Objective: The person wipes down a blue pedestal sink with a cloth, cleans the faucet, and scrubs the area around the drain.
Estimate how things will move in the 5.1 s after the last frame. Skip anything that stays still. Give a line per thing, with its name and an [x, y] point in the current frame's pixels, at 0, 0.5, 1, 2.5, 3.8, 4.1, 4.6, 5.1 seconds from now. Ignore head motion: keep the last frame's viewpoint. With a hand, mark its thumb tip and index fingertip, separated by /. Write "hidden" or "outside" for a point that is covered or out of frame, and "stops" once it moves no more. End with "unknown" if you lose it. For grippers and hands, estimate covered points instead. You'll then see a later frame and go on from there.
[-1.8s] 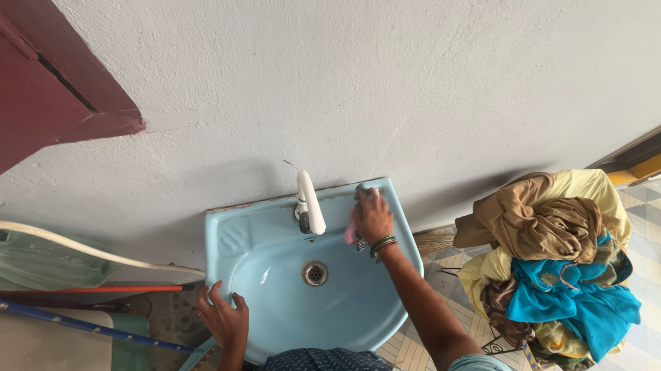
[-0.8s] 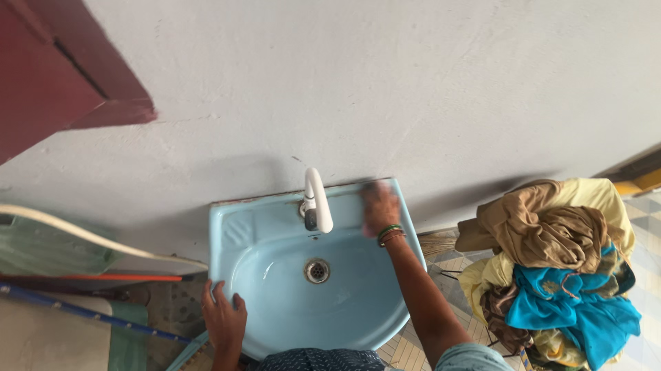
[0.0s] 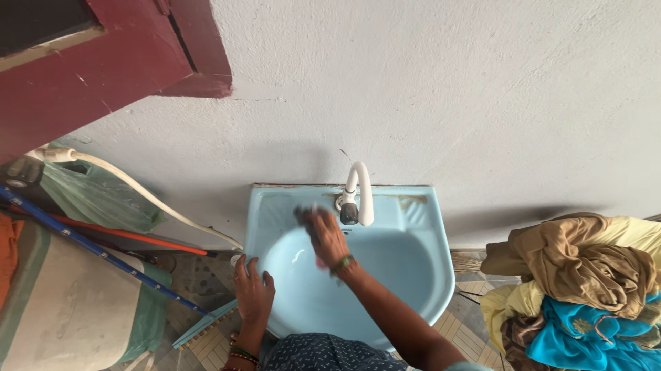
pink and dark patterned cloth: [309, 223] [292, 206] [285, 201] [257, 238] [275, 286] [308, 278] [400, 280] [353, 311]
left hand: [266, 273]/[253, 260] [268, 273]/[256, 258] [264, 266]/[247, 254] [264, 271]/[243, 261] [248, 273]/[232, 264] [247, 272]/[232, 265] [248, 270]/[234, 263] [278, 270]/[265, 256]
right hand: [308, 227]/[308, 214] [302, 221]/[281, 204] [289, 212]/[278, 197] [262, 251]/[251, 235] [285, 299]/[277, 278] [311, 290]/[306, 271] [381, 293]/[378, 281] [349, 317]/[343, 310]

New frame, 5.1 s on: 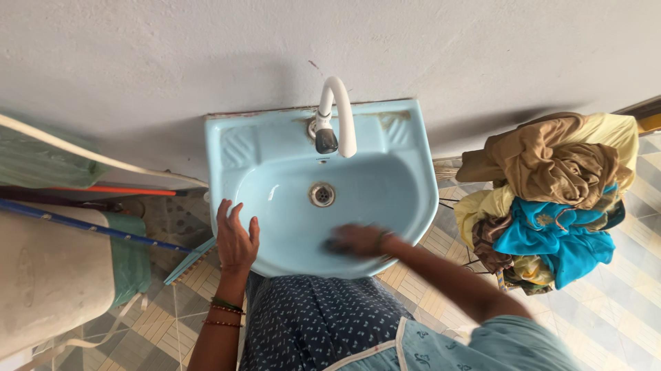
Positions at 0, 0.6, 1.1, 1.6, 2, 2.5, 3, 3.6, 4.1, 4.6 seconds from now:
pink and dark patterned cloth: [341, 245] [394, 231] [426, 178] [364, 144] [380, 131] [389, 151] [265, 177] [276, 196] [291, 186] [286, 182]
left hand: [255, 217]/[238, 204] [243, 214]/[229, 205] [241, 215]/[229, 206] [240, 217]/[225, 208] stops
right hand: [337, 252]/[330, 245] [395, 244]/[381, 230] [427, 192]/[422, 170] [342, 145]/[344, 124] [368, 140]/[371, 117] [379, 176]/[380, 144] [281, 195]/[264, 175] [283, 197]/[286, 186] [299, 182]/[323, 168] [300, 184]/[315, 172]

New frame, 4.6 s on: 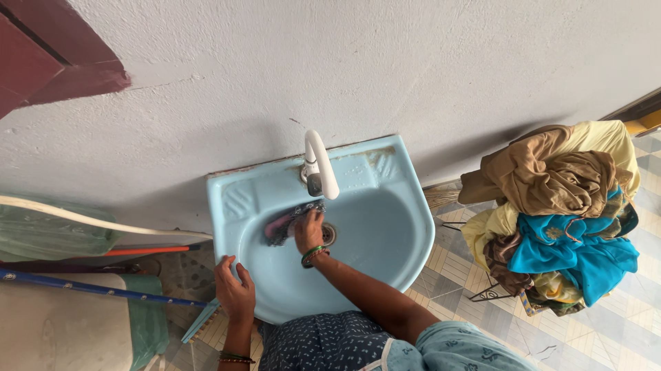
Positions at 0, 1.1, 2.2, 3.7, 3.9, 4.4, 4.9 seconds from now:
pink and dark patterned cloth: [286, 222] [262, 270] [277, 271] [274, 273] [280, 256] [271, 258] [279, 268]
right hand: [299, 223]/[312, 209] [279, 284]/[266, 263] [285, 282]/[276, 265] [282, 281]/[267, 272] [295, 267]/[278, 262] [276, 269]/[265, 262] [287, 278]/[271, 271]

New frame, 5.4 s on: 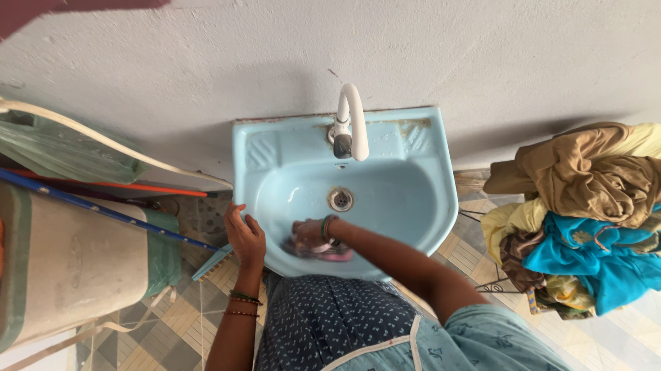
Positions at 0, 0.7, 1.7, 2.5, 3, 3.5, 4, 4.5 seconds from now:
pink and dark patterned cloth: [312, 246] [281, 243] [394, 216] [293, 240] [353, 197] [350, 197] [311, 192] [312, 188]
right hand: [308, 250]/[297, 251] [296, 257]/[271, 255] [377, 206]/[383, 190] [306, 240]/[286, 224] [353, 207]/[344, 189] [355, 207]/[340, 187] [327, 198]/[310, 181] [322, 193]/[315, 176]

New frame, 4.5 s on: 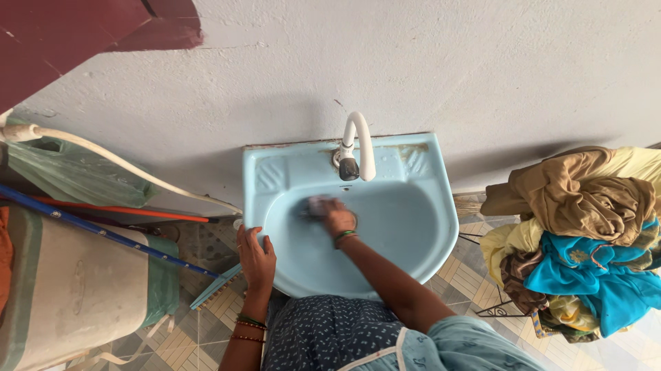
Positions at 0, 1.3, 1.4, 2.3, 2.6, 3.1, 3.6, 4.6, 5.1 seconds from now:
pink and dark patterned cloth: [317, 207] [326, 224] [343, 231] [346, 213] [308, 217] [338, 213] [329, 214] [320, 211] [314, 215]
right hand: [326, 212]/[320, 196] [337, 213]/[342, 218] [350, 218]/[359, 218] [362, 200]/[371, 198] [324, 203]/[330, 199] [359, 199]/[360, 197] [350, 198]/[356, 196] [341, 198]/[350, 195] [329, 201]/[339, 197]

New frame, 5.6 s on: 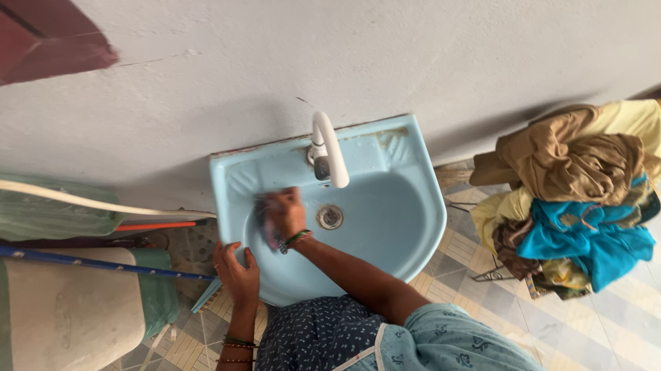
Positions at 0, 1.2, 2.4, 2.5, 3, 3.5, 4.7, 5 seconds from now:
pink and dark patterned cloth: [270, 220] [275, 226] [305, 213] [307, 209] [364, 205] [331, 238] [306, 227] [279, 253]
right hand: [269, 211]/[267, 198] [271, 222]/[268, 211] [310, 223]/[295, 215] [311, 218]/[304, 211] [364, 213]/[363, 203] [329, 243]/[323, 238] [302, 232]/[297, 224] [279, 252]/[272, 241]

